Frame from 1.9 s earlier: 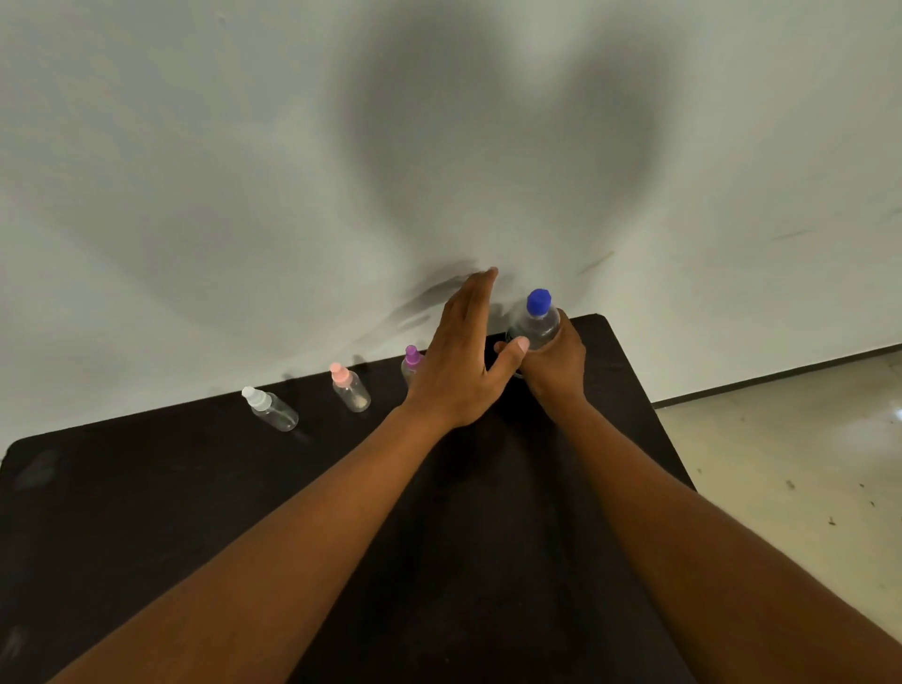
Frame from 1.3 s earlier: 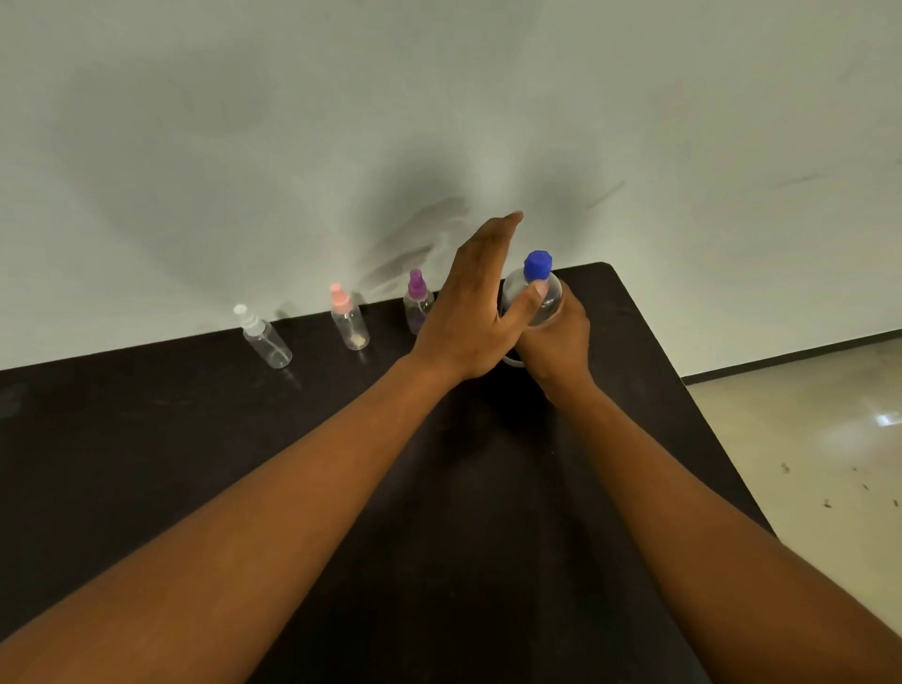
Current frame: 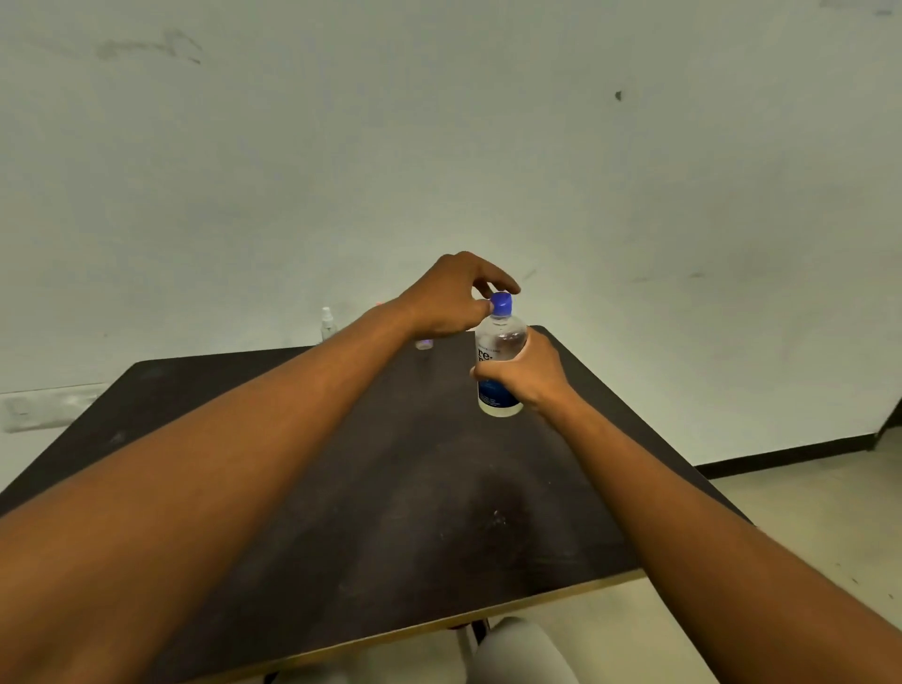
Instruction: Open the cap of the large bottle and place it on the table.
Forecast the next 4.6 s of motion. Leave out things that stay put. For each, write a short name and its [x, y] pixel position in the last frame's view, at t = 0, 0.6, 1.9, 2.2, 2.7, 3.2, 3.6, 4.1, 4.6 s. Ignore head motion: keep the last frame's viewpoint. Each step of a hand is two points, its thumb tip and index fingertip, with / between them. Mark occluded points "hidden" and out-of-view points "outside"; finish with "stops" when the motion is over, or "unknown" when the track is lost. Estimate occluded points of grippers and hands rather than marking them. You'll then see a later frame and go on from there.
large clear bottle with blue label: [500, 367] [499, 361] [513, 356] [515, 355] [532, 354] [567, 355] [579, 359] [553, 350] [517, 361]
blue screw cap: [502, 303] [500, 300] [516, 293] [516, 290] [509, 283] [536, 348] [547, 386] hidden hidden
left hand: [483, 304]/[514, 289] [482, 303]/[511, 295] [517, 285]/[530, 280] [514, 294]/[522, 285] [513, 290]/[513, 285] [534, 354]/[539, 337] [545, 394]/[552, 373] [513, 378]/[504, 348] [462, 377]/[451, 345]
right hand: [472, 370]/[496, 333] [472, 365]/[495, 331] [486, 356]/[508, 323] [485, 355]/[508, 323] [506, 355]/[528, 325] [544, 358]/[558, 333] [557, 361]/[571, 338] [528, 352]/[545, 329] [489, 362]/[512, 341]

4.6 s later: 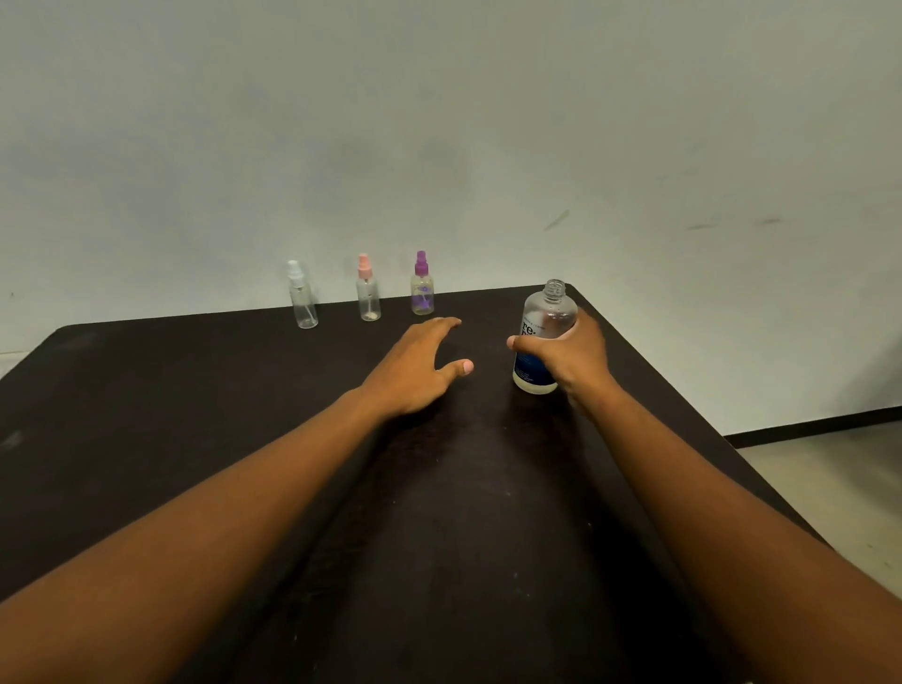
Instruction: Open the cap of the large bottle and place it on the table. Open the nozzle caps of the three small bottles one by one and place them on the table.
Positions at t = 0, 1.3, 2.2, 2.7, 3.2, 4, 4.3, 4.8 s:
small bottle with purple print: [421, 295] [421, 295] [417, 290] [417, 301] [413, 354] [417, 369] stops
purple spray nozzle: [421, 262] [421, 262] [418, 266] [419, 272] [409, 313] [413, 323] stops
left hand: [471, 363]/[456, 317] [359, 342]/[330, 268] [379, 293]/[363, 241] [385, 290]/[369, 239] [397, 320]/[412, 291] [416, 325]/[423, 295] [427, 325]/[416, 312] [435, 315]/[418, 307]
right hand: [508, 343]/[539, 313] [389, 320]/[442, 246] [398, 291]/[417, 276] [393, 300]/[409, 290] [382, 363]/[385, 345] stops

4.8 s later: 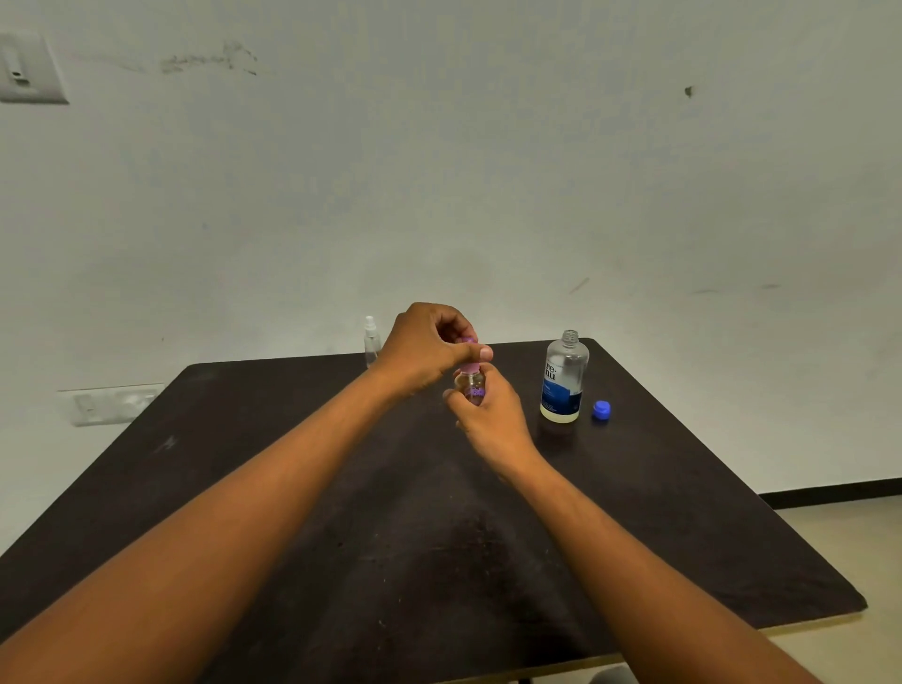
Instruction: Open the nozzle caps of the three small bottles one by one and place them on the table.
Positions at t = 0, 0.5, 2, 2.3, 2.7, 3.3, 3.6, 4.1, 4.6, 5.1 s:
small bottle with purple print: [472, 386] [474, 384] [493, 397] stops
purple spray nozzle: [471, 354] [474, 350] [447, 381] [454, 399] [458, 409] [456, 410] [454, 409] [454, 409] hidden hidden
left hand: [488, 350]/[475, 345] [474, 349]/[483, 334] [449, 379]/[444, 376] [457, 395]/[451, 392] [460, 400]/[455, 401] [457, 394]/[454, 401] [448, 386]/[436, 379] [391, 373]/[377, 352] [385, 370]/[364, 322] [381, 368]/[361, 323]
right hand: [448, 388]/[454, 375] [450, 386]/[458, 374] [477, 398]/[490, 379] [477, 401]/[491, 380] [473, 404]/[491, 376] [476, 397]/[505, 362] [473, 378]/[508, 338] [410, 350]/[438, 316] [400, 351]/[427, 335] [405, 344]/[418, 334]

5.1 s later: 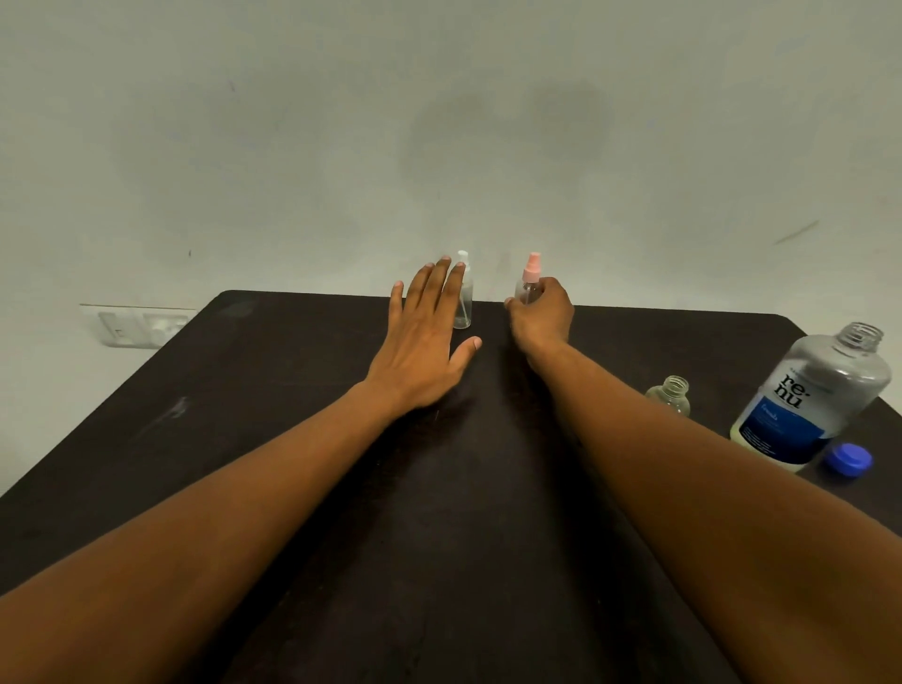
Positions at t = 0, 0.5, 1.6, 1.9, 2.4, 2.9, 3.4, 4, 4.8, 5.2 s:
small clear bottle: [527, 296] [519, 327] [564, 420] [561, 415] [572, 415] [570, 410] [559, 413] [557, 400] [549, 402] [549, 402]
pink spray nozzle: [533, 268] [523, 276] [577, 357] [574, 352] [582, 350] [584, 346] [518, 232] [467, 325] [494, 403] [503, 409]
left hand: [477, 335]/[454, 262] [474, 323]/[448, 245] [606, 371]/[576, 346] [582, 351]/[621, 317] [584, 364]/[610, 323] [576, 364]/[606, 313] [545, 231]/[507, 223] [481, 331]/[463, 323] [506, 397]/[497, 396] [506, 393]/[487, 398]
right hand: [510, 298]/[529, 285] [494, 322]/[509, 309] [529, 420]/[537, 391] [530, 407]/[542, 383] [535, 407]/[547, 386] [532, 407]/[542, 391] [542, 434]/[542, 409] [537, 411]/[552, 389] [515, 438]/[575, 351] [517, 440]/[582, 350]

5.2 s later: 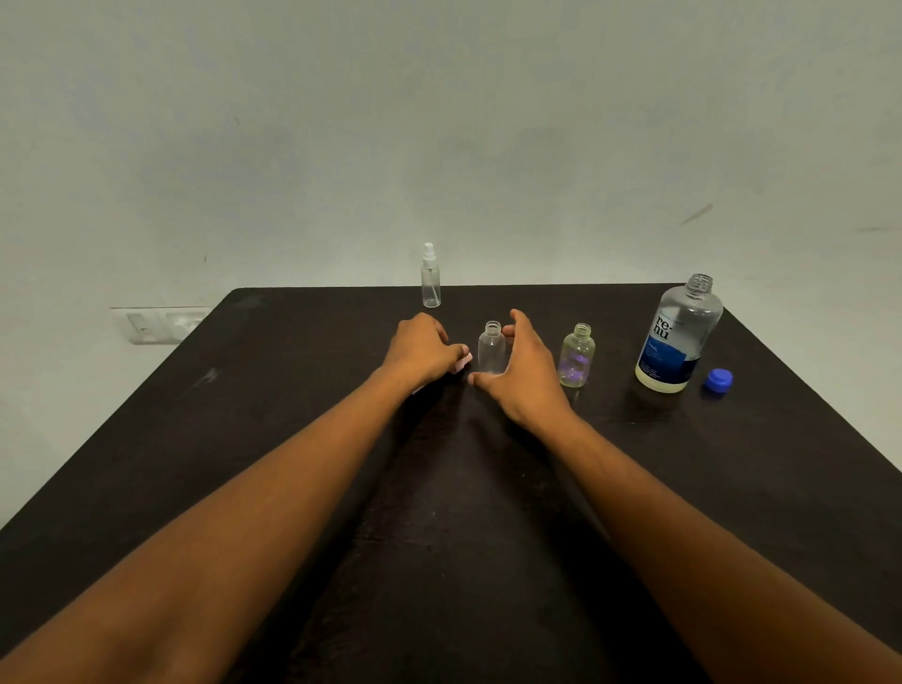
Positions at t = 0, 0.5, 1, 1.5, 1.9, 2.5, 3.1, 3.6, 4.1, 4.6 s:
slim small clear bottle: [430, 285] [430, 285] [430, 285] [430, 285] [430, 285] [430, 285] [430, 285] [420, 273] [378, 317] [403, 367]
white spray nozzle: [428, 251] [428, 251] [428, 251] [428, 251] [428, 251] [428, 251] [428, 251] [427, 252] [382, 275] [406, 309]
left hand: [463, 349]/[450, 355] [460, 353]/[451, 361] [463, 357]/[441, 358] [468, 354]/[442, 354] [467, 353]/[440, 356] [417, 306]/[385, 277] [386, 321]/[349, 259] [382, 318]/[350, 262] [371, 293]/[345, 240] [408, 325]/[415, 297]
right hand: [468, 377]/[515, 310] [469, 372]/[519, 306] [476, 368]/[524, 305] [476, 367]/[525, 305] [476, 365]/[525, 303] [438, 253]/[491, 206] [398, 264]/[447, 246] [415, 280]/[429, 269] [370, 307]/[376, 299] [383, 352]/[391, 328]

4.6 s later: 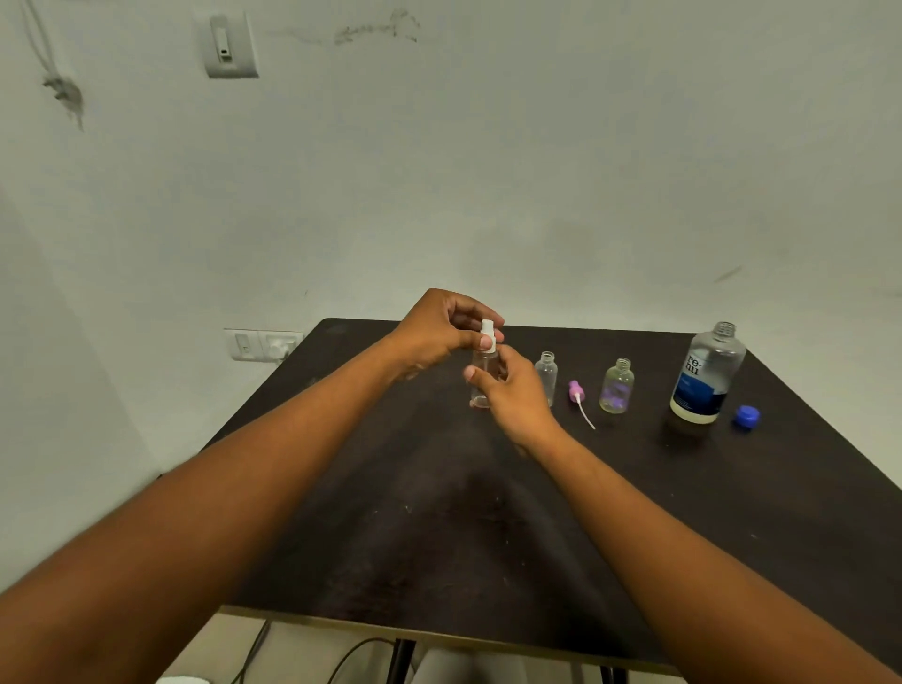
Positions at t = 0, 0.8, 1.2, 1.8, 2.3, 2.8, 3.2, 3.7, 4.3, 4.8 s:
slim small clear bottle: [483, 378] [508, 379] [510, 376] [512, 373] [508, 380] [505, 381] [491, 388] [479, 368] [475, 377] [474, 377]
white spray nozzle: [488, 334] [511, 341] [511, 334] [513, 331] [508, 336] [504, 337] [467, 293] [422, 312] [446, 376] [449, 380]
left hand: [490, 345]/[496, 325] [523, 350]/[511, 334] [513, 344]/[519, 323] [508, 334]/[520, 317] [504, 343]/[512, 325] [502, 347]/[512, 324] [486, 291]/[459, 285] [429, 310]/[418, 303] [455, 376]/[447, 371] [457, 379]/[444, 374]
right hand: [468, 366]/[473, 349] [499, 378]/[503, 361] [491, 365]/[500, 349] [493, 363]/[503, 351] [485, 370]/[499, 354] [484, 371]/[496, 356] [468, 388]/[481, 373] [464, 368]/[477, 355] [463, 379]/[475, 363] [460, 381]/[475, 365]

